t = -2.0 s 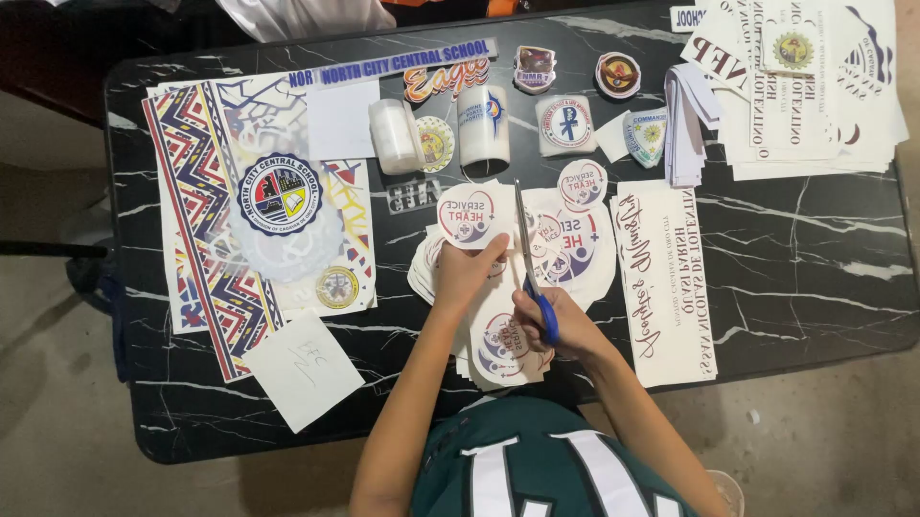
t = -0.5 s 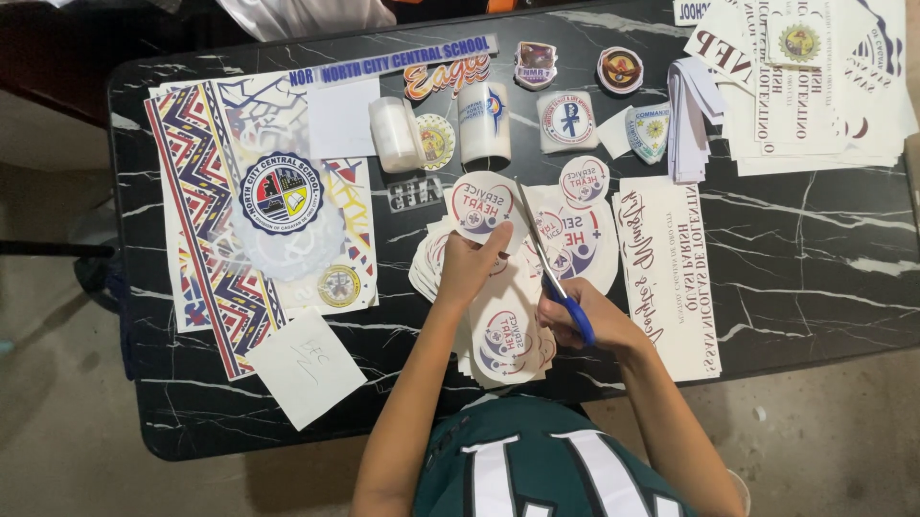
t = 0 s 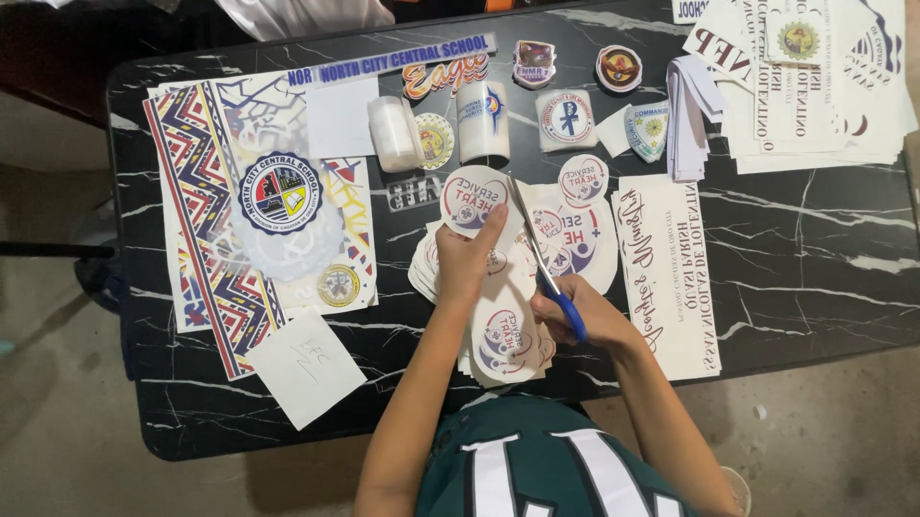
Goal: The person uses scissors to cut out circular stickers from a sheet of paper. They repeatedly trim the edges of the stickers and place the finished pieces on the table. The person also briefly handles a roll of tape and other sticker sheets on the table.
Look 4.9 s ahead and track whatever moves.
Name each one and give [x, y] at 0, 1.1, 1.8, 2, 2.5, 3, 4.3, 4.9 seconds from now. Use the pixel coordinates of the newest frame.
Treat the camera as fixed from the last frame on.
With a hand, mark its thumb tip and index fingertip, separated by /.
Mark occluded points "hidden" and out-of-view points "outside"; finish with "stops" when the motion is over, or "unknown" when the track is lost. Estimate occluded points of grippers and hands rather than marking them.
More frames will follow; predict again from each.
left hand: [503, 212]/[502, 207] [514, 231]/[512, 226] [501, 216]/[504, 212] [503, 216]/[504, 212] [503, 219]/[505, 215] [488, 215]/[489, 201] [502, 211]/[487, 200] [506, 211]/[493, 202]

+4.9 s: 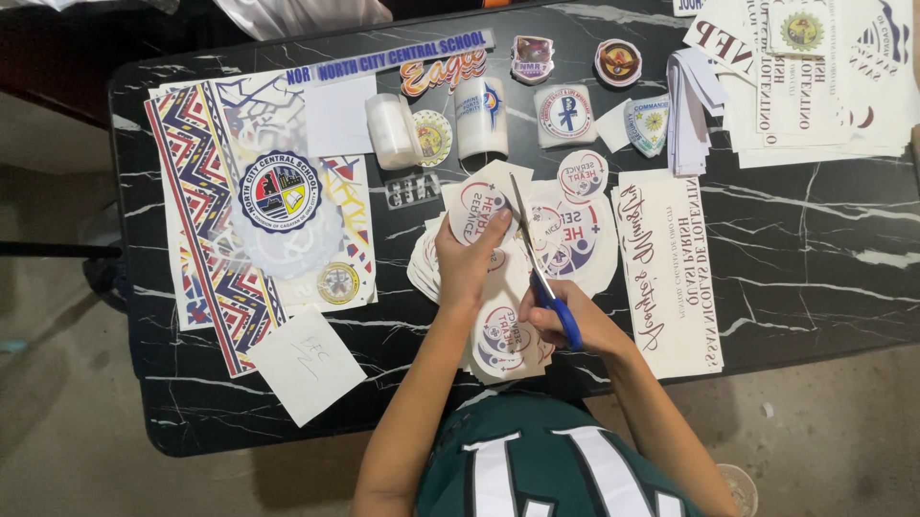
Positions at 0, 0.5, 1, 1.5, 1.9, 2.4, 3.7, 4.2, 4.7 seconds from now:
blue-handled scissors: [539, 279] [539, 279] [541, 279] [542, 282] [548, 282] [554, 283] [556, 286] [555, 288] [563, 283]
Service Heart paper sticker: [482, 211] [480, 212] [481, 211] [478, 214] [482, 225] [478, 227] [484, 242] [478, 243] [468, 245]
left hand: [504, 213]/[491, 203] [503, 215]/[492, 204] [505, 215]/[491, 203] [498, 211]/[487, 201] [513, 225]/[504, 211] [508, 231]/[498, 212] [515, 233]/[515, 230] [511, 235]/[509, 232] [501, 230]/[502, 230]
right hand: [533, 315]/[529, 320] [532, 314]/[533, 321] [527, 310]/[539, 322] [524, 318]/[543, 327] [529, 324]/[541, 325] [536, 328]/[555, 332] [550, 329]/[561, 335] [551, 332]/[563, 335] [543, 314]/[555, 325]

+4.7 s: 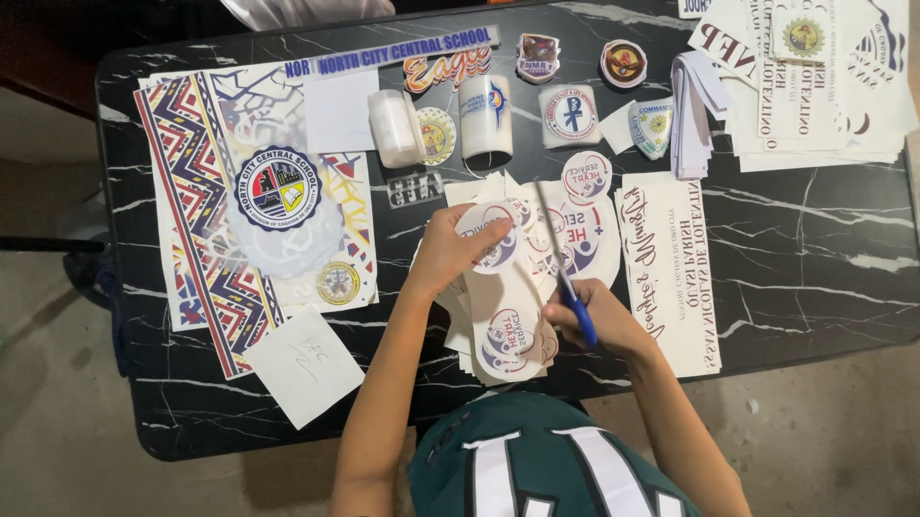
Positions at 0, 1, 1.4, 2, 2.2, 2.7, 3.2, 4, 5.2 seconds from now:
blue-handled scissors: [565, 279] [651, 156] [632, 159] [581, 193] [587, 206] [601, 273] [591, 265] [591, 268] [597, 280]
Service Heart paper sticker: [486, 238] [590, 180] stops
Service Heart paper sticker: hidden [521, 210] [516, 213] [513, 228] [512, 242] [492, 224] [504, 241] stops
left hand: [507, 224]/[506, 225] [507, 237]/[487, 205] [503, 243]/[487, 216] [490, 252]/[451, 195] [500, 253]/[482, 220] [474, 231]/[470, 211] [486, 247]/[485, 221] [482, 247]/[482, 219] [480, 239]/[470, 210]
right hand: [546, 310]/[556, 321] [621, 175]/[630, 179] [609, 183]/[632, 185] [544, 219]/[547, 213] [546, 233]/[549, 226] [593, 320]/[573, 293] [580, 326]/[574, 303] [587, 330]/[594, 313] [602, 332]/[613, 330]

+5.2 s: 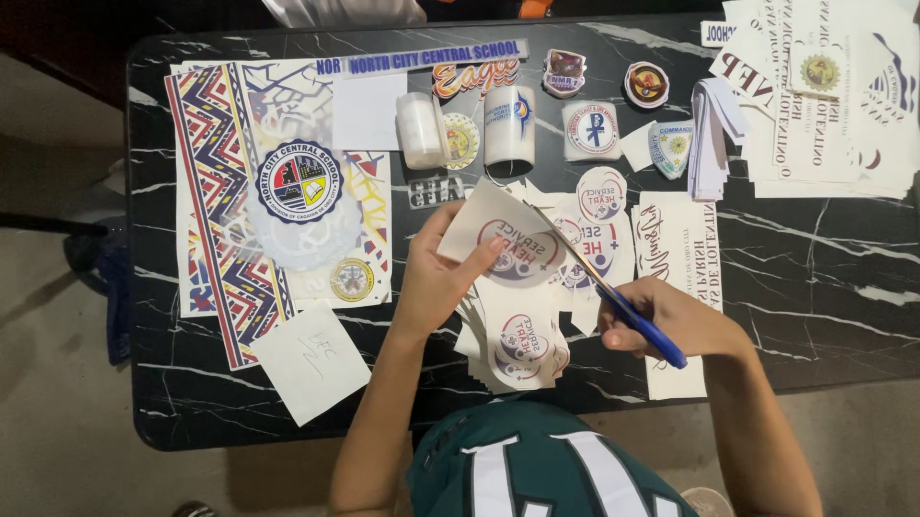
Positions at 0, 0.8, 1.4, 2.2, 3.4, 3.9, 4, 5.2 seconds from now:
blue-handled scissors: [607, 290] [595, 289] [585, 293] [585, 291] [592, 304] [589, 296] [587, 292] [571, 278]
Service Heart paper sticker: [516, 248] [500, 240] [494, 249] [511, 261] [494, 263] [490, 256] [493, 249] [505, 204]
left hand: [498, 243]/[488, 214] [482, 227]/[477, 205] [496, 240]/[479, 210] [515, 255]/[499, 215] [508, 257]/[492, 220] [506, 248]/[497, 216] [507, 242]/[493, 205] [522, 207]/[514, 192]
right hand: [611, 341]/[618, 341] [592, 341]/[602, 341] [587, 356]/[596, 343] [605, 366]/[599, 338] [599, 375]/[616, 348] [596, 361]/[615, 343] [592, 354]/[610, 340] [562, 311]/[570, 322]

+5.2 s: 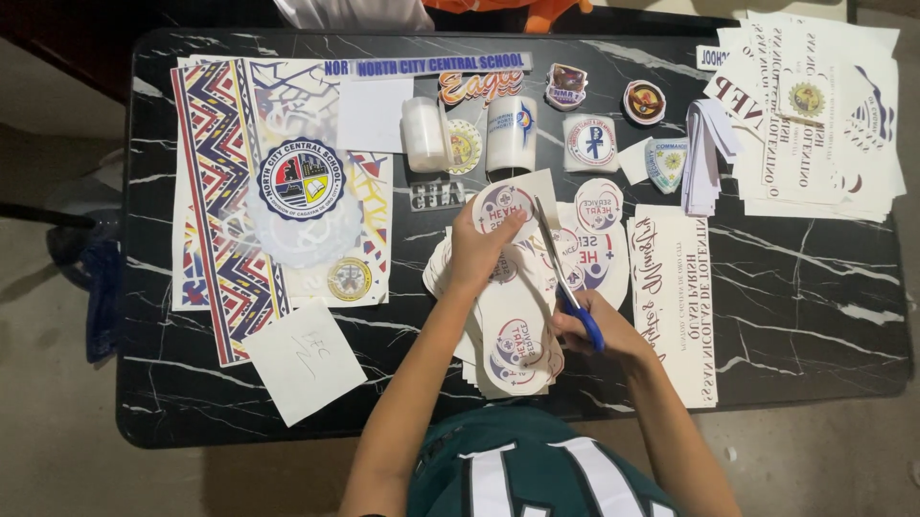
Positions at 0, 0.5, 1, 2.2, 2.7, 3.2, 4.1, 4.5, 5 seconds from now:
blue-handled scissors: [565, 287] [564, 288] [564, 288] [567, 290] [567, 290] [568, 290] [614, 252] [609, 230] [607, 232]
Service Heart paper sticker: [505, 213] [505, 215] [506, 220] [513, 242] [511, 242] [511, 242] [536, 273] [546, 218] [546, 211]
left hand: [521, 215]/[513, 201] [524, 220]/[514, 203] [525, 227]/[516, 206] [531, 256]/[529, 228] [526, 258]/[526, 226] [525, 260]/[523, 223] [536, 294]/[548, 232] [529, 209]/[515, 184] [545, 216]/[545, 210]
right hand: [557, 318]/[562, 331] [560, 320]/[563, 334] [560, 320]/[563, 331] [562, 326]/[572, 331] [565, 331]/[576, 330] [562, 332]/[576, 333] [566, 281]/[569, 271] [564, 245]/[568, 246] [572, 246]/[564, 250]

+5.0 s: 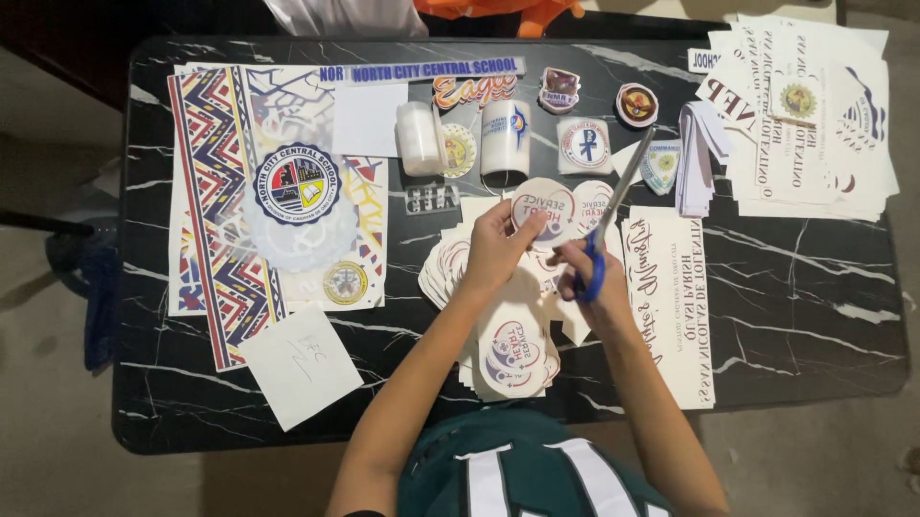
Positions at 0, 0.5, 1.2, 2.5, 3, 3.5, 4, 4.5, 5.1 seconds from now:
blue-handled scissors: [604, 233] [630, 261] [620, 267] [618, 271] [630, 275] [648, 273] [645, 272] [601, 317] [644, 329]
Service Heart paper sticker: [543, 213] [552, 222] [557, 228] [557, 231] [556, 240] [546, 246] [542, 249] [547, 202] [567, 211]
left hand: [542, 218]/[542, 212] [554, 221]/[554, 209] [556, 223]/[555, 214] [562, 226]/[563, 218] [561, 232]/[561, 225] [555, 238]/[554, 235] [551, 240]/[551, 244] [548, 217]/[544, 198] [559, 225]/[550, 202]
right hand: [570, 247]/[562, 251] [626, 300]/[613, 302] [614, 307]/[614, 308] [618, 309]/[623, 318] [626, 319]/[640, 321] [643, 322]/[659, 319] [640, 324]/[669, 317] [575, 324]/[575, 338] [615, 334]/[614, 344]

